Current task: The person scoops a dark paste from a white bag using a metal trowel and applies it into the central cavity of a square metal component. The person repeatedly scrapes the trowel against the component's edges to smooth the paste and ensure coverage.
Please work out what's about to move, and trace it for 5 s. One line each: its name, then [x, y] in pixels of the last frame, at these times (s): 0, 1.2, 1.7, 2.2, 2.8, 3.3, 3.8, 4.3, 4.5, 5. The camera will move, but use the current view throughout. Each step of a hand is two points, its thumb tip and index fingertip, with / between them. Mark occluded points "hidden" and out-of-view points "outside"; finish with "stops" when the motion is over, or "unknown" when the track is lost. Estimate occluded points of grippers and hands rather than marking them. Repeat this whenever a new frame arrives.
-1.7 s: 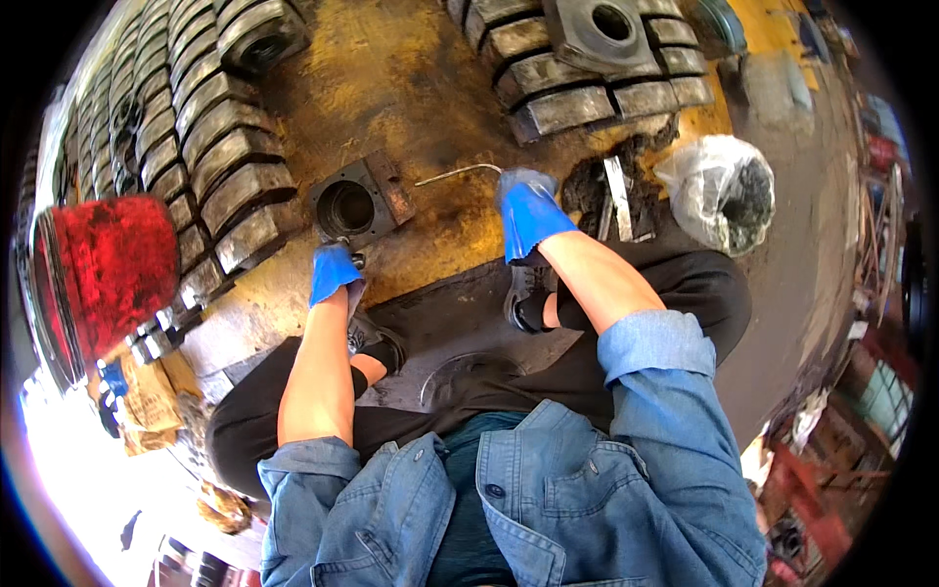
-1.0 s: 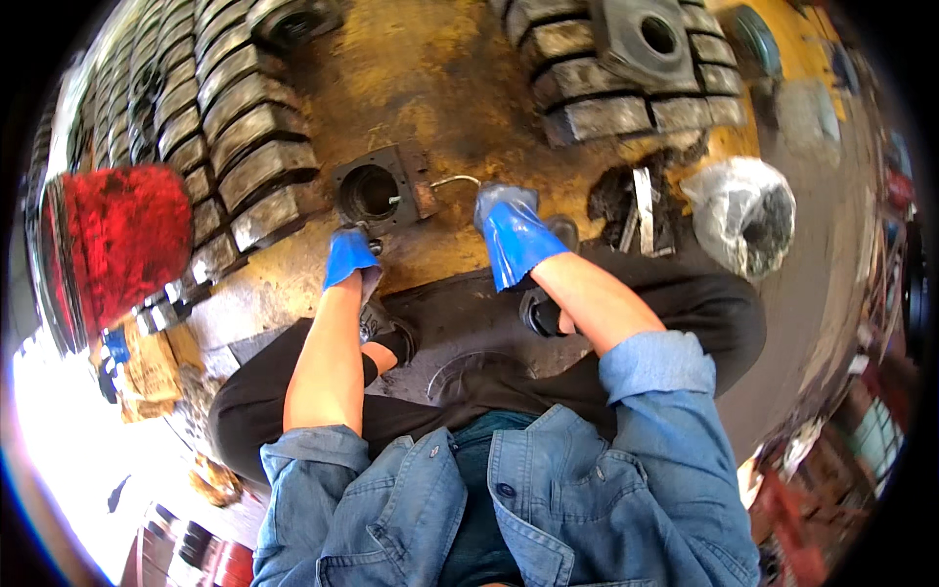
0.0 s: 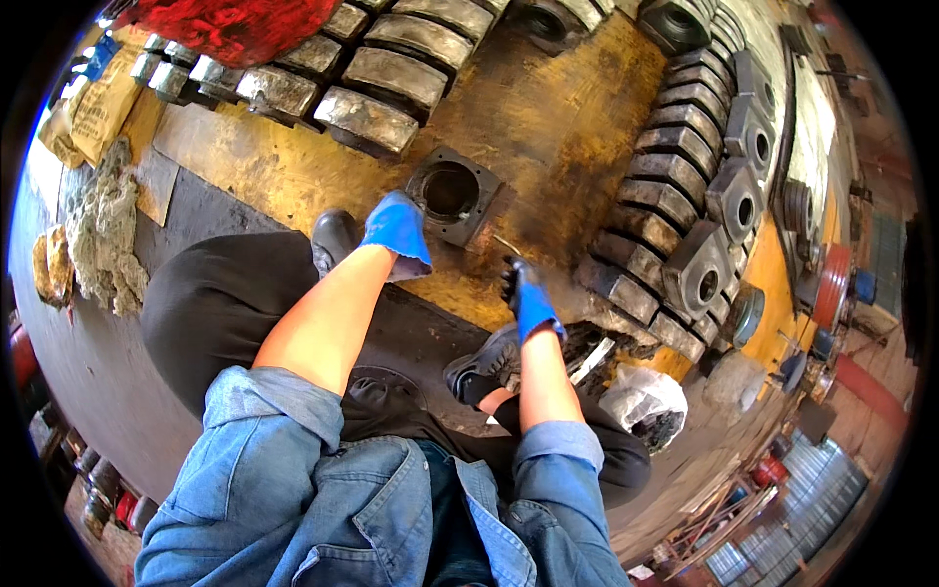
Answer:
bent metal rod: [505, 245] [499, 247] [518, 239] [494, 235] [514, 247] [503, 237] [482, 234] [504, 247] [479, 232] [489, 240]
left hand: [408, 225]/[399, 220] [419, 214]/[406, 216] [424, 207]/[413, 206] [426, 215]/[416, 212] [431, 216]/[421, 214] [429, 217]/[417, 215] [428, 208]/[415, 211] [409, 217]/[395, 218] [416, 217]/[403, 216] [408, 219]/[400, 218]

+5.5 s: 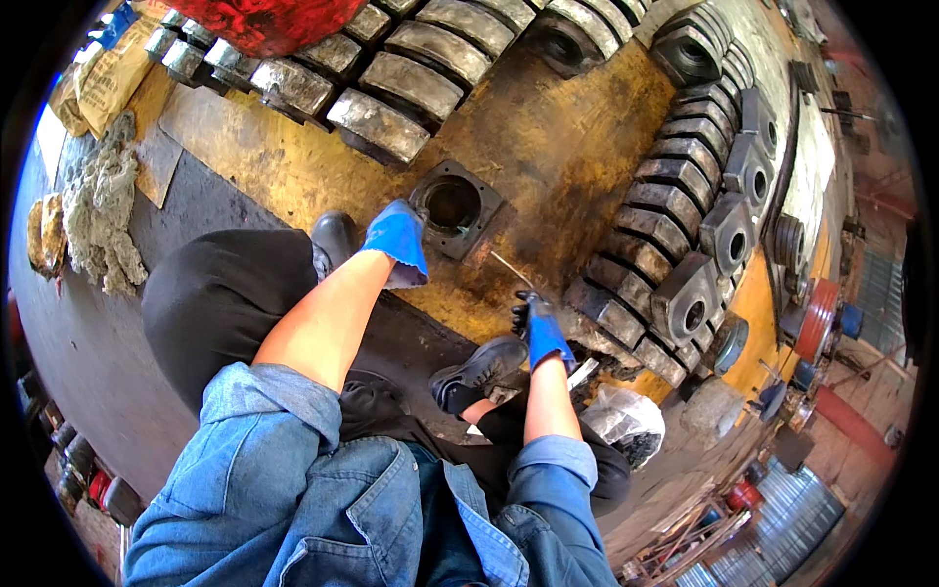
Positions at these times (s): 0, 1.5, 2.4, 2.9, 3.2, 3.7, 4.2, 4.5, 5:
bent metal rod: [512, 270] [512, 239] [512, 235] [527, 244] [515, 238] [526, 245] [505, 234] stops
right hand: [530, 290]/[517, 293] [527, 256]/[514, 261] [515, 250]/[505, 257] [536, 260]/[521, 265] [525, 252]/[511, 258] [532, 257]/[520, 265] [514, 246]/[503, 254] stops

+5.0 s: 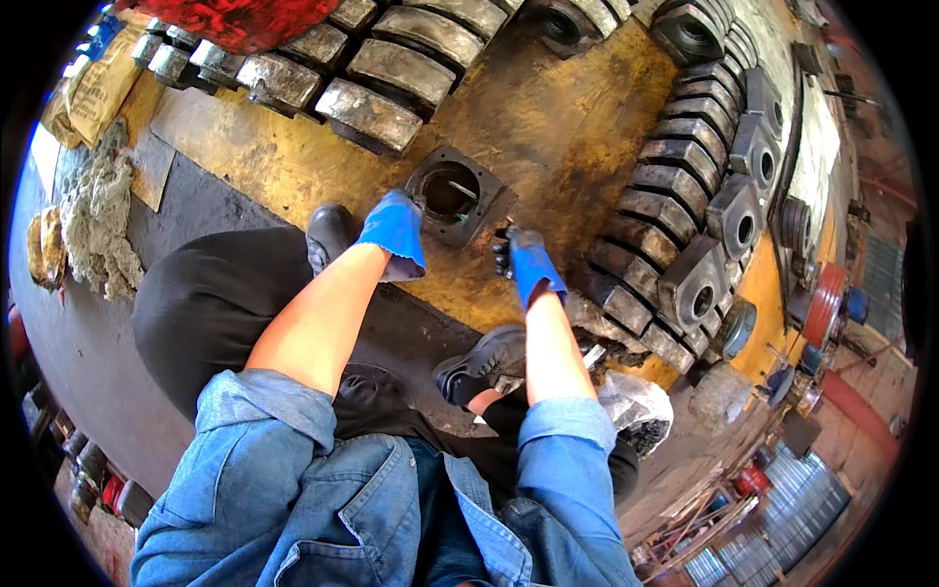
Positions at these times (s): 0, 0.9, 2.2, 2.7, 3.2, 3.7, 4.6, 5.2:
bent metal rod: [508, 220] [514, 224] [579, 452] [586, 453] [586, 453] [586, 453] hidden hidden
long flat metal trowel blade: [593, 357] [593, 357] [593, 357] [593, 357] [576, 365] [578, 399] [773, 455] hidden
left hand: [418, 215]/[405, 214] [412, 213]/[401, 210] [394, 191]/[390, 194] [397, 203]/[390, 204] [385, 207]/[393, 203] [417, 251]/[417, 248] [531, 166]/[529, 146] [540, 69]/[534, 47]
right hand: [517, 232]/[507, 241] [524, 239]/[509, 247] [549, 419]/[539, 414] [536, 407]/[526, 403] [528, 366]/[528, 373] [546, 410]/[541, 404] [717, 501]/[712, 495] [526, 222]/[530, 210]

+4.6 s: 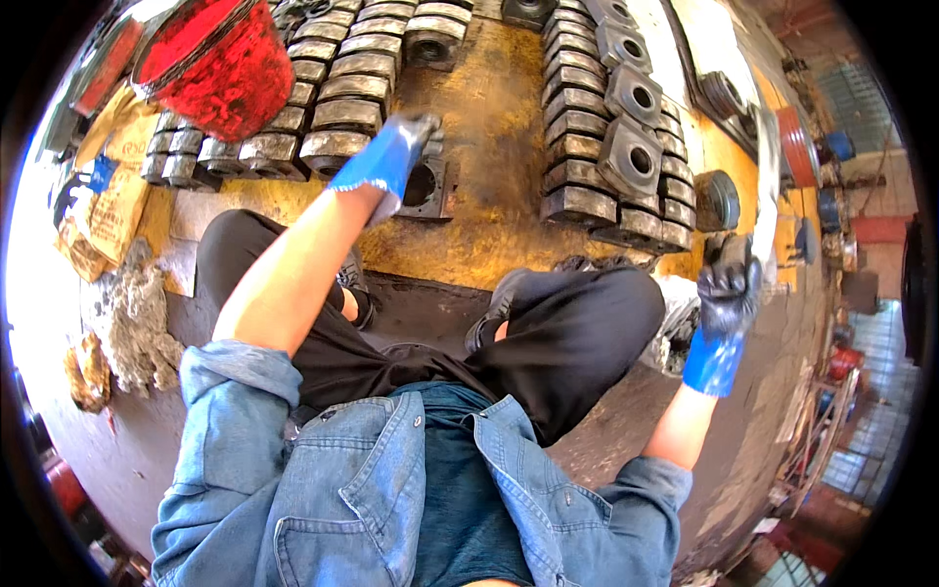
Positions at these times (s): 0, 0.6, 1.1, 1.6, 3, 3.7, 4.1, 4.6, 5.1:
long flat metal trowel blade: [766, 198] hidden hidden hidden [434, 172] [421, 176] [440, 182] [417, 153] [413, 160]
long steel bolt: hidden hidden hidden hidden [446, 159] [454, 151] [502, 187] [436, 140] [395, 198]
left hand: [435, 116]/[435, 113] [411, 64]/[406, 57] [412, 57]/[411, 53] [414, 39]/[415, 37] [390, 214]/[388, 212] [402, 226]/[397, 223] [394, 221]/[391, 224] stops
right hand: [754, 268]/[743, 263] [456, 156]/[458, 152] [445, 156]/[450, 154] [460, 168]/[467, 165] [455, 173]/[466, 179] [445, 179]/[445, 193] [467, 199]/[461, 201] [428, 167]/[434, 173] [413, 200]/[411, 198]

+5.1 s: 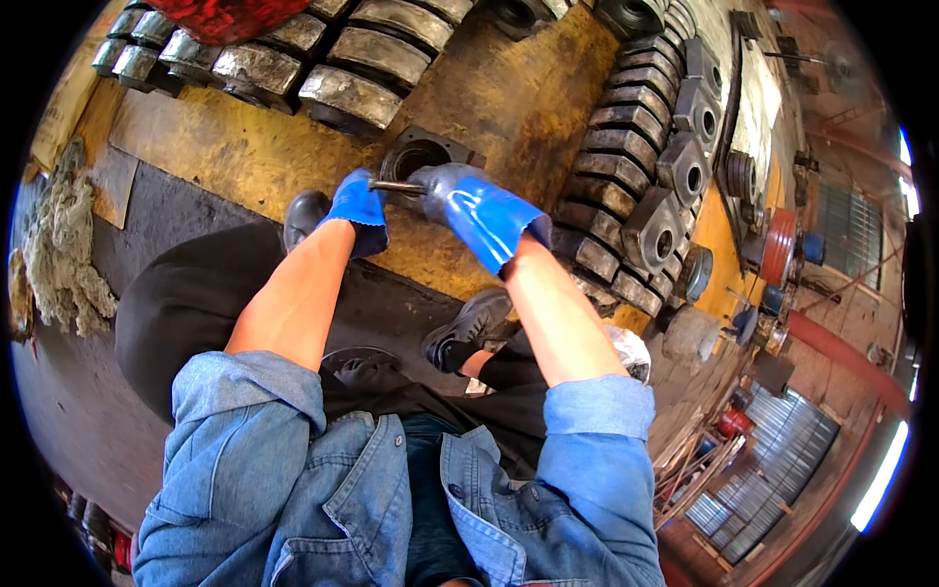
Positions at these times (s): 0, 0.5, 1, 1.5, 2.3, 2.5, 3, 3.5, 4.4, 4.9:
long flat metal trowel blade: [449, 165] [441, 166] [427, 159] [435, 171] [448, 192] [452, 205] [463, 197] [722, 320] [585, 404] [579, 419]
long steel bolt: [399, 186] [427, 187] [416, 176] [428, 161] [497, 183] [501, 212] [520, 222] [731, 386] [568, 402] [546, 438]
left hand: [373, 193]/[369, 193] [377, 196]/[372, 192] [373, 194]/[369, 189] [378, 192]/[372, 188] [373, 194]/[365, 191] [376, 202]/[367, 198] [374, 200]/[369, 195] [363, 176]/[365, 181] [353, 184]/[348, 190] [355, 186]/[350, 189]
right hand: [422, 199]/[418, 191] [463, 179]/[431, 167] [453, 171]/[437, 163] [462, 179]/[459, 174] [459, 212]/[444, 217] [450, 221]/[436, 222] [479, 222]/[467, 217] [717, 366]/[710, 357] [569, 416]/[577, 409] [556, 445]/[567, 436]

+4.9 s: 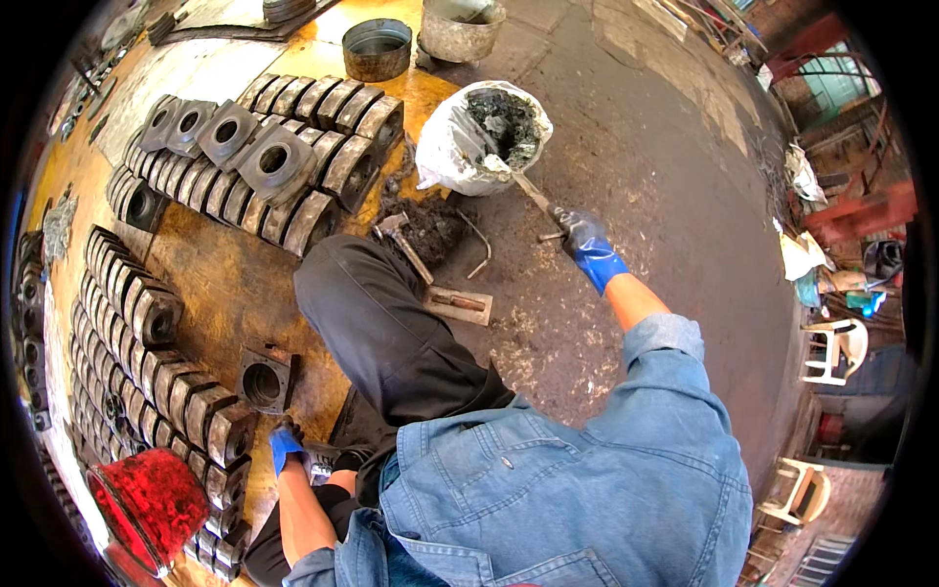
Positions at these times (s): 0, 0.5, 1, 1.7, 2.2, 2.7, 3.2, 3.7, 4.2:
long flat metal trowel blade: [531, 191] [537, 191] [519, 34] [294, 330] [280, 335] [277, 332] [282, 321] [313, 86] [519, 171]
long steel bolt: [553, 236] hidden hidden [302, 336] [285, 351] [281, 319] [290, 283] [381, 45] hidden
left hand: [290, 417]/[290, 423] [295, 420]/[298, 423] [284, 412]/[291, 415] [288, 410]/[293, 406] [280, 410]/[289, 406] [280, 410]/[289, 406] [281, 407]/[288, 404] [274, 410]/[284, 406] [270, 413]/[279, 412]
right hand: [566, 222]/[554, 208] [582, 228]/[566, 223] [561, 88]/[532, 83] [309, 333]/[296, 330] [300, 333]/[289, 335] [293, 328]/[287, 328] [291, 311]/[292, 313] [348, 91]/[343, 102] [530, 186]/[525, 169]

